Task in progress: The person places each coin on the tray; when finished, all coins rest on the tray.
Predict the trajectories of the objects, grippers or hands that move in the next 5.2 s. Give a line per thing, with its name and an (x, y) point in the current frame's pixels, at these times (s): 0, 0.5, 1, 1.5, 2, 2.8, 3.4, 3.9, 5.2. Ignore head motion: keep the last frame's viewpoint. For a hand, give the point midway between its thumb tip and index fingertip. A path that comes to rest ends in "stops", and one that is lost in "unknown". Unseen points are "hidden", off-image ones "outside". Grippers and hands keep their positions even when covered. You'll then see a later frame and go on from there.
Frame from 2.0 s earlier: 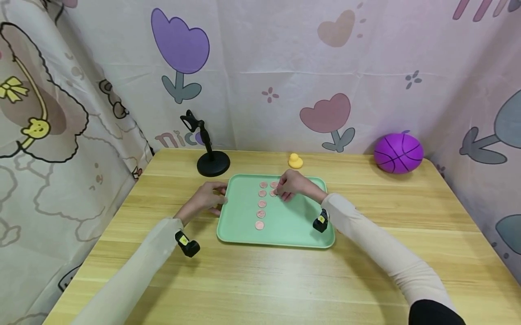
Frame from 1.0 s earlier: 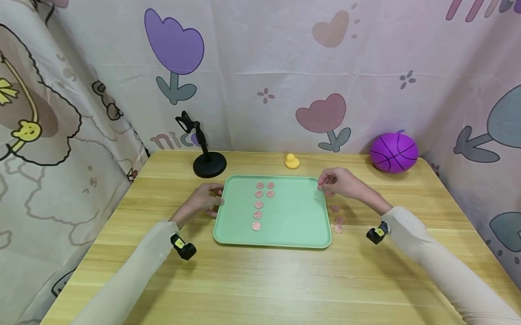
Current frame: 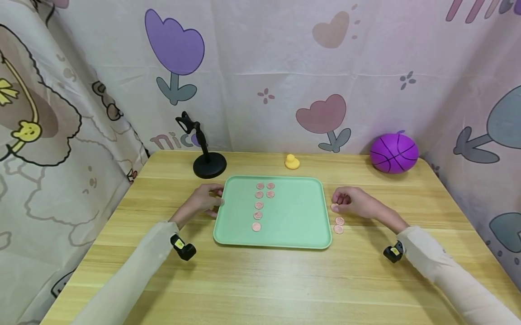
pink coin: (335, 208) (333, 195) (315, 194) (295, 197) (279, 202) (272, 204) stops
pink coin: (339, 229) (339, 229) (339, 229) (339, 229) (339, 229) (339, 229) (339, 229) (339, 229) (337, 216)
right hand: (331, 208) (331, 196) (311, 194) (291, 198) (274, 203) (268, 204) (275, 200) (306, 193) (336, 214)

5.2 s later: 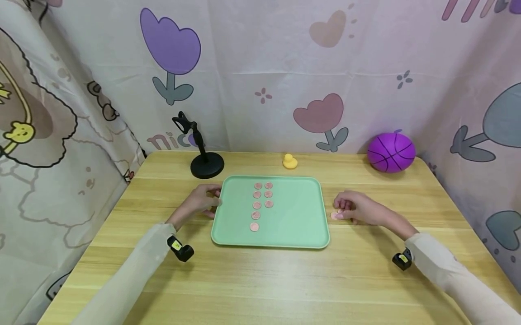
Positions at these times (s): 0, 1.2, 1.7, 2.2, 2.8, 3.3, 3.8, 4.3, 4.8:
pink coin: (335, 216) (315, 199) (282, 209) (270, 214) (267, 216) (273, 211) stops
right hand: (334, 214) (311, 200) (279, 209) (266, 214) (266, 215) (299, 197) (332, 212) stops

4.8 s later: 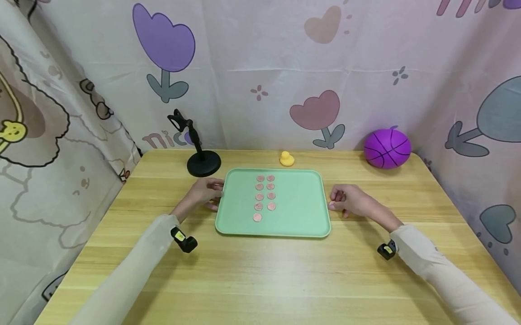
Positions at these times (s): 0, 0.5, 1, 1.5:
pink coin: (332, 205) (329, 188) (283, 210) (274, 217)
right hand: (327, 206) (325, 190) (279, 212) (271, 220)

